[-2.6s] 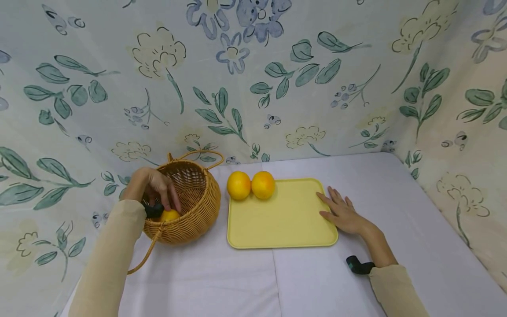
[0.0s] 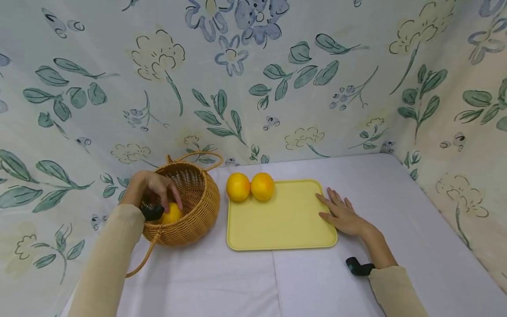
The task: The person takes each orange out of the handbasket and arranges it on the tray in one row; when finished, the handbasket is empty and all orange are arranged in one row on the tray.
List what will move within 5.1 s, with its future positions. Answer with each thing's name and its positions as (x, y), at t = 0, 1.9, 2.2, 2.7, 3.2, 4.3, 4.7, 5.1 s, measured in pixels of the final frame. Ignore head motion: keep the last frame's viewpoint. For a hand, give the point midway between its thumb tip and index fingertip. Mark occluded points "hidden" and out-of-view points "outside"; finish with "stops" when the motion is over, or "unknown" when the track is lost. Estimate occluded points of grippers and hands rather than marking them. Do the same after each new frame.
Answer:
orange: (171, 214) (182, 193) (183, 178) (218, 153) (273, 181) (293, 193) stops
left hand: (177, 212) (188, 189) (187, 173) (220, 148) (279, 178) (300, 195) (301, 193) (296, 194)

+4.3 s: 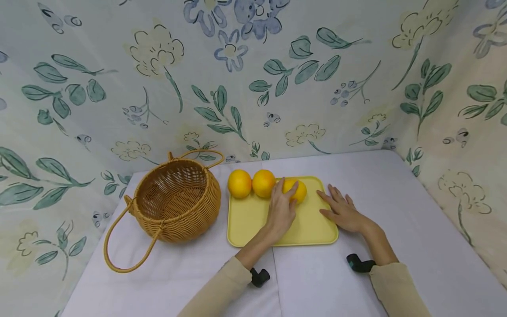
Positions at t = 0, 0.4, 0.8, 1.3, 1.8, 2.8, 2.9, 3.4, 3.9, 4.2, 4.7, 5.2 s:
orange: (294, 190) (293, 189) (292, 187) (289, 185) (288, 183) stops
left hand: (301, 192) (302, 190) (297, 191) (294, 186) (294, 185) (293, 185) (293, 185) (293, 183) (293, 184) (296, 183) stops

